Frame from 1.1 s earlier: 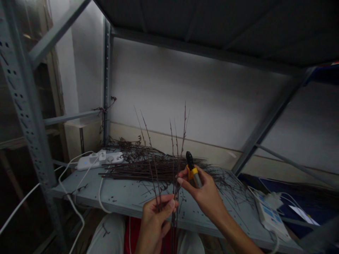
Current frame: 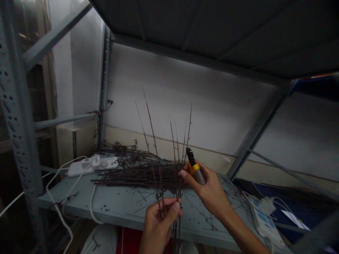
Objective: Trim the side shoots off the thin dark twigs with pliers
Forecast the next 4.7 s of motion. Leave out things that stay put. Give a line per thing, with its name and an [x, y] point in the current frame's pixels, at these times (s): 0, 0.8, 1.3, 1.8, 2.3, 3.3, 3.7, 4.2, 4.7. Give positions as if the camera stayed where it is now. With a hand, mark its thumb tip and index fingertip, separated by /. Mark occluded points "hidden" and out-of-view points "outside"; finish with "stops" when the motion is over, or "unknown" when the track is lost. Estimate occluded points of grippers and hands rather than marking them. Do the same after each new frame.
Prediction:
yellow-handled cutting pliers: [195, 168] [199, 180] [198, 180] [184, 188] [188, 207] [194, 183] [195, 185] [203, 187] [208, 181]
thin dark branching twigs: [175, 196] [171, 202] [169, 203] [177, 211] [177, 218] [183, 206] [180, 211] [187, 211] [191, 207]
left hand: [180, 204]/[179, 203] [180, 209]/[179, 205] [178, 206]/[177, 203] [174, 212]/[176, 205] [172, 216]/[181, 212] [186, 217]/[188, 210] [183, 216]/[184, 204] [191, 219]/[191, 206] [195, 218]/[193, 206]
right hand: [183, 171]/[186, 172] [200, 186]/[199, 181] [188, 184]/[190, 182] [179, 201]/[177, 191] [181, 221]/[182, 203] [186, 193]/[185, 187] [186, 194]/[185, 187] [194, 193]/[194, 189] [197, 185]/[198, 182]

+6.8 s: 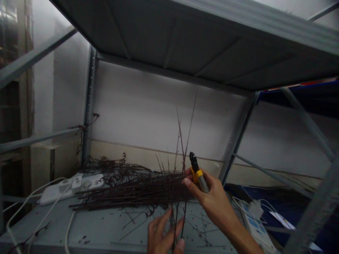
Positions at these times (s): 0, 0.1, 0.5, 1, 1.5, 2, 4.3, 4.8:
yellow-handled cutting pliers: [198, 175] [201, 175] [199, 178] [200, 180] [205, 178] [206, 161] [220, 139] [221, 139]
thin dark branching twigs: [178, 208] [175, 208] [181, 205] [180, 204] [176, 201] [179, 200] [185, 184] [184, 183]
right hand: [185, 178]/[186, 175] [187, 178]/[188, 175] [187, 179]/[188, 175] [204, 183]/[195, 171] [199, 180]/[196, 178] [190, 165]/[193, 167] [204, 145]/[206, 144] [205, 145]/[207, 143]

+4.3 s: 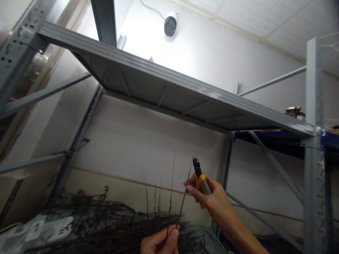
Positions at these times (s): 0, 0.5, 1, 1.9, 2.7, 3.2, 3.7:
yellow-handled cutting pliers: [201, 179] [202, 180] [201, 185] outside outside outside outside
thin dark branching twigs: [168, 233] [168, 231] [167, 239] outside outside outside outside
right hand: [187, 185]/[190, 184] [188, 186]/[190, 182] [190, 189]/[190, 187] outside outside outside outside

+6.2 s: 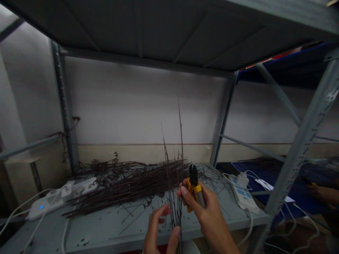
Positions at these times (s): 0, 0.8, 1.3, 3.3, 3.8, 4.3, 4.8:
yellow-handled cutting pliers: [195, 190] [188, 181] [188, 178] [186, 155] [187, 156] [192, 150] [202, 136]
thin dark branching twigs: [176, 208] [162, 202] [163, 204] [156, 198] [164, 183] [162, 180] [162, 180]
right hand: [182, 187]/[182, 185] [196, 183]/[182, 170] [194, 180]/[180, 166] [173, 157]/[174, 156] [173, 159]/[174, 154] [178, 153]/[178, 148] [189, 137]/[188, 136]

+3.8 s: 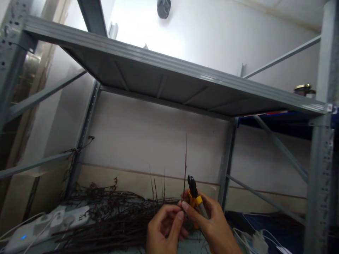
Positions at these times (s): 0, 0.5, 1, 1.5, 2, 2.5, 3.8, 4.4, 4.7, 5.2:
yellow-handled cutting pliers: [197, 200] [201, 195] [211, 182] [212, 181] [212, 182] [203, 197] [197, 230] [194, 224] [196, 231] [192, 233]
thin dark branching twigs: [172, 229] [171, 225] [170, 225] [170, 222] [169, 224] [167, 233] outside outside stops
left hand: [184, 213]/[184, 214] [184, 214]/[183, 205] [179, 214]/[180, 207] unknown
right hand: [184, 202]/[183, 195] [189, 197]/[187, 190] [199, 181]/[197, 177] [199, 180]/[198, 176] [199, 181]/[197, 177] [193, 199]/[191, 196] [198, 234]/[203, 239] [191, 228]/[201, 229] [190, 242]/[200, 239] [185, 239]/[193, 239]

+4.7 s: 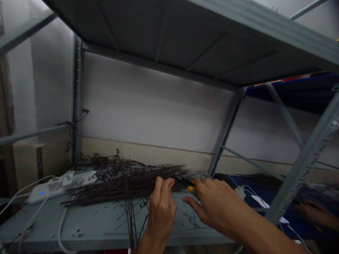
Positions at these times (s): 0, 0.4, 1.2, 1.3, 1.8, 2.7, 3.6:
yellow-handled cutting pliers: [192, 186] [188, 188] [206, 148] [205, 148] [200, 152] [204, 158] [203, 156]
thin dark branching twigs: [138, 215] [136, 214] [169, 183] [171, 182] [173, 188] [179, 193] [175, 180]
left hand: [169, 186]/[176, 182] [167, 184]/[173, 182] [180, 175]/[181, 177] [182, 176]/[183, 179] [185, 177]/[186, 178] [169, 172]/[166, 171] [177, 170]/[179, 172]
right hand: [186, 194]/[195, 192] [181, 192]/[189, 192] [203, 151]/[200, 139] [201, 149]/[199, 137] [199, 151]/[197, 148] [191, 155]/[190, 161] [200, 156]/[198, 148]

